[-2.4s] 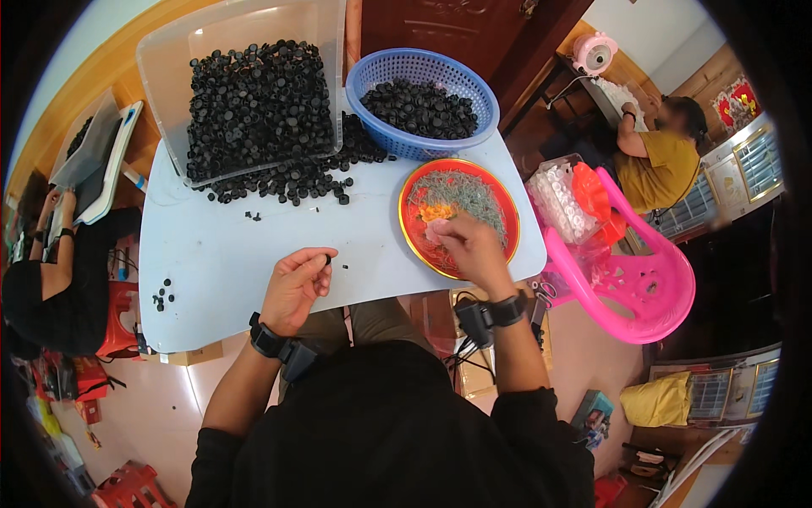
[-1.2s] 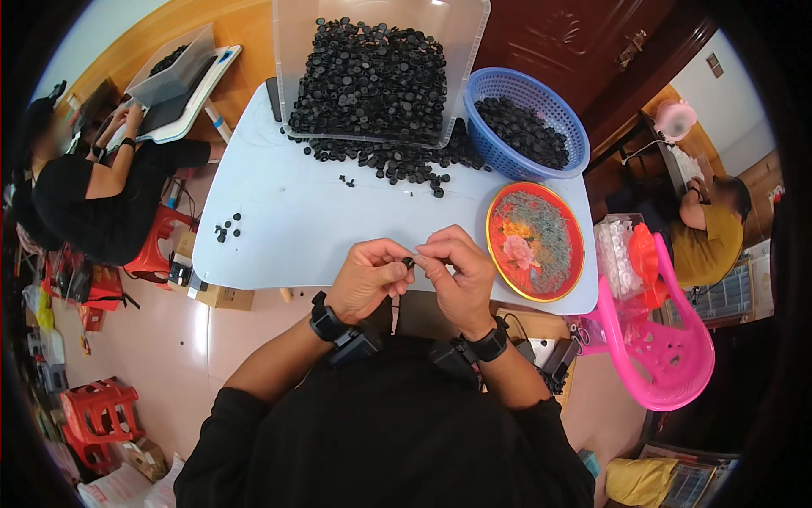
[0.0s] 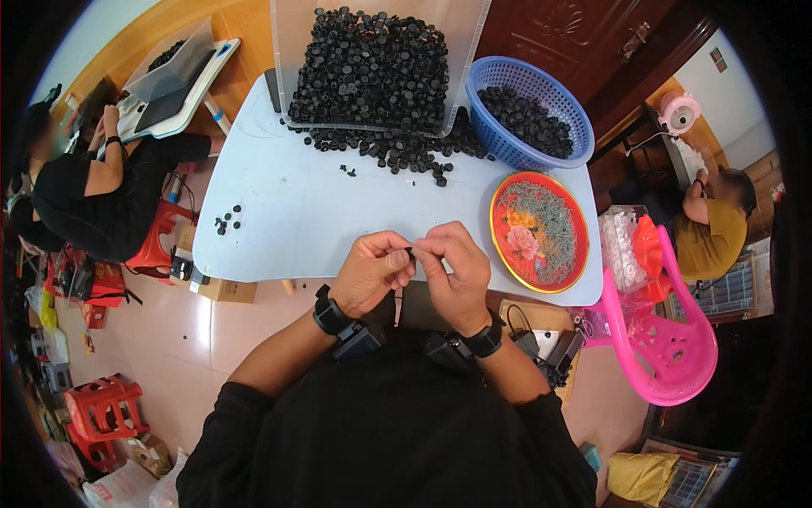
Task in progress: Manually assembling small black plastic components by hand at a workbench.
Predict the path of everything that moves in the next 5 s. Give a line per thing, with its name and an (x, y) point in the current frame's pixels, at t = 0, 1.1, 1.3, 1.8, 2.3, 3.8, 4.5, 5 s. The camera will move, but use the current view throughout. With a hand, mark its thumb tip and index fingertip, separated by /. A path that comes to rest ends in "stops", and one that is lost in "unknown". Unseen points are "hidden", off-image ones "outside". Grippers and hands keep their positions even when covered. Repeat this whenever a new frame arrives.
small black plastic insert: (409, 251) (405, 230) (412, 230) (443, 227) (458, 222) (431, 226) (426, 242) (416, 244)
left hand: (403, 252)/(409, 253) (394, 225)/(414, 227) (399, 225)/(423, 232) (387, 185)/(391, 180) (397, 172)/(396, 160) (407, 228)/(415, 216) (395, 243)/(401, 223) (392, 241)/(399, 223)
right hand: (421, 250)/(425, 246) (437, 236)/(429, 232) (425, 232)/(412, 241) (448, 231)/(447, 231) (462, 228)/(459, 228) (440, 235)/(429, 227) (424, 255)/(430, 246) (416, 254)/(427, 250)

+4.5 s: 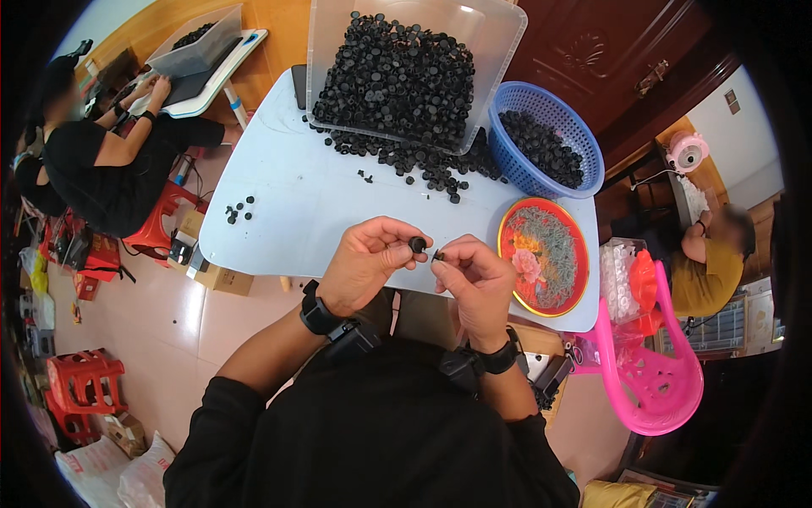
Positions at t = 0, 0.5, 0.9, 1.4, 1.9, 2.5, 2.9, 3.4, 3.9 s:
small black plastic insert: (439, 255) (429, 256) stops
left hand: (409, 253)/(416, 234) (405, 251)/(414, 234) (408, 258)/(417, 240) (410, 263)/(418, 243) (409, 264)/(422, 252) (408, 262)/(420, 245) stops

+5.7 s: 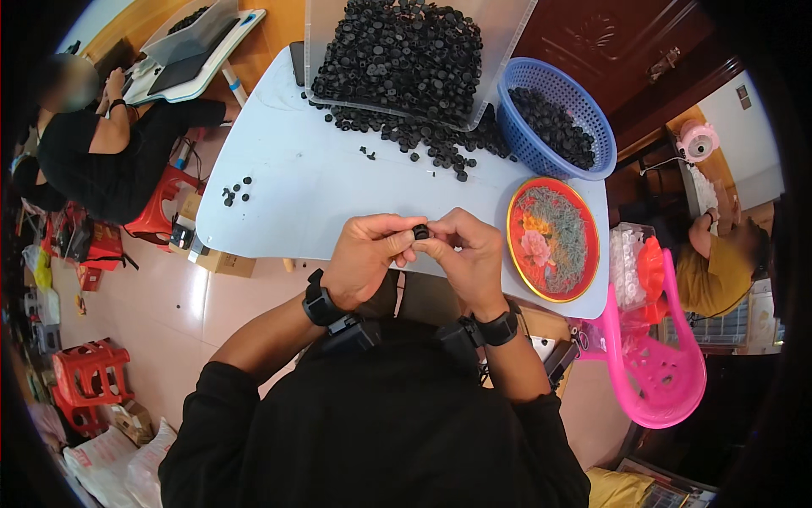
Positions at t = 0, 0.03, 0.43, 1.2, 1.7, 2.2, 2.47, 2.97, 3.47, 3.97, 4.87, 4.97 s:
small black plastic insert: (422, 232) (422, 231) (440, 215) hidden hidden hidden hidden hidden hidden hidden hidden hidden
round black plastic cap: (420, 231) (420, 229) (437, 214) hidden hidden hidden hidden hidden hidden hidden hidden hidden
small black plastic insert: (414, 156) (414, 156) (414, 156) (412, 154) (405, 191) (425, 213) stops
left hand: (410, 237)/(420, 223) (410, 235)/(421, 222) (419, 218)/(431, 213) (389, 208)/(403, 199) (389, 201)/(400, 192) (410, 217)/(417, 213) (407, 214)/(414, 208) unknown
right hand: (418, 242)/(429, 235) (418, 241)/(429, 234) (439, 226)/(445, 208) (422, 170)/(425, 159) (403, 200)/(406, 194) (539, 251)/(540, 248) (529, 274)/(530, 274) (537, 267)/(538, 265) (487, 244)/(486, 238) (433, 225)/(430, 223) (437, 225)/(437, 215) (432, 226)/(431, 212)

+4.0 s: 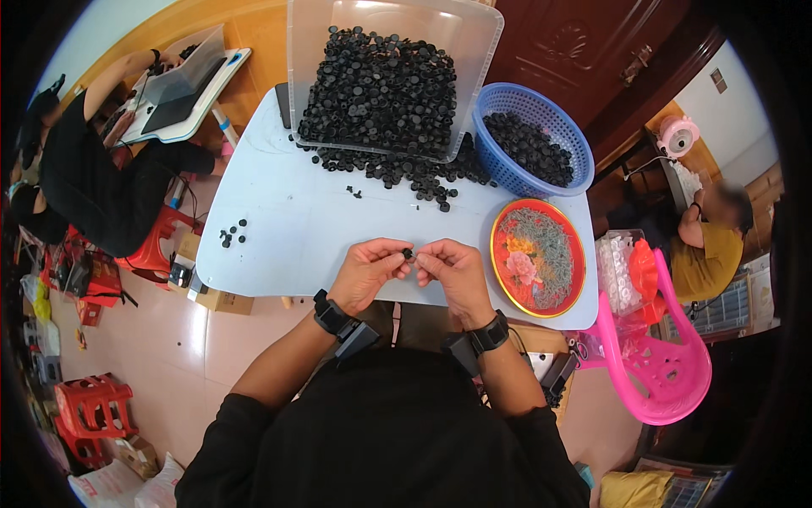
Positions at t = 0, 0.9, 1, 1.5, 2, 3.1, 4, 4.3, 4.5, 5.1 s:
small black plastic insert: (407, 253) (403, 250) (408, 250) (437, 247) (456, 253) (444, 252) (435, 259) stops
round black plastic cap: hidden hidden hidden hidden (417, 195) (436, 248) (426, 259) stops
left hand: (399, 257)/(408, 247) (396, 251)/(407, 247) (397, 251)/(408, 251) (407, 234)/(414, 241) (419, 204)/(413, 192) (436, 260)/(439, 241) (420, 270)/(430, 248) (420, 268)/(432, 248) (417, 265)/(429, 248) (418, 269)/(425, 252)
right hand: (421, 256)/(418, 255) (425, 256)/(424, 246) (420, 257)/(418, 244) (440, 249)/(441, 241) (461, 255)/(462, 248) (452, 253)/(444, 241) (436, 268)/(440, 257) (439, 270)/(442, 257) (439, 270)/(441, 258) (437, 276)/(445, 268)

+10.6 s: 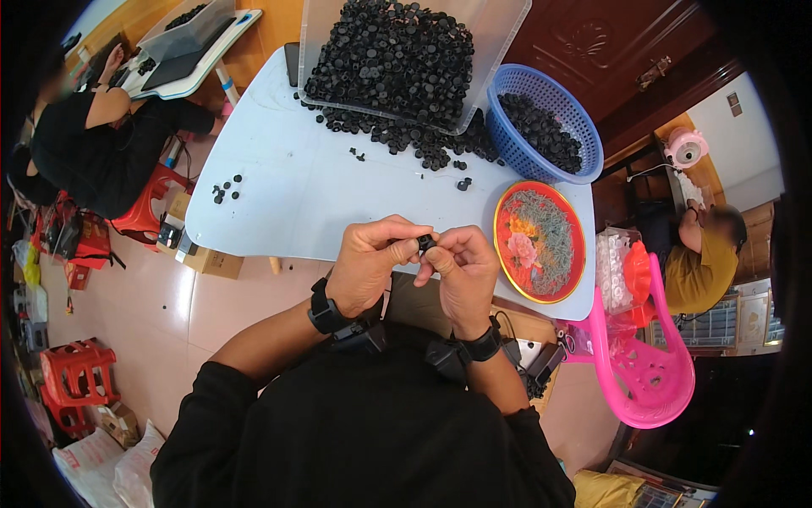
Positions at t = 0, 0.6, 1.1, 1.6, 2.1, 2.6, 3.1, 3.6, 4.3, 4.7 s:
small black plastic insert: (428, 243) (425, 230) (432, 218) hidden hidden hidden hidden hidden hidden hidden
round black plastic cap: (425, 241) (423, 228) (430, 218) hidden hidden hidden hidden hidden hidden hidden
small black plastic insert: (462, 185) (462, 185) (462, 185) (462, 185) (463, 188) (427, 215) (411, 216) (410, 216) (459, 180) (458, 170)
left hand: (415, 245)/(428, 232) (412, 236)/(425, 221) (417, 213)/(430, 206) (405, 206)/(414, 202) (401, 211)/(411, 206) (426, 227)/(432, 210) (409, 222)/(413, 212) (411, 223)/(414, 215) (455, 191)/(458, 174) (451, 174)/(453, 171)
right hand: (430, 248)/(439, 246) (426, 238)/(436, 238) (441, 216)/(437, 211) (513, 170)/(513, 163) (466, 197)/(466, 185) (430, 235)/(433, 222) (514, 228)/(514, 225) (515, 223)/(515, 222) (511, 229)/(510, 229) (509, 227)/(510, 228)

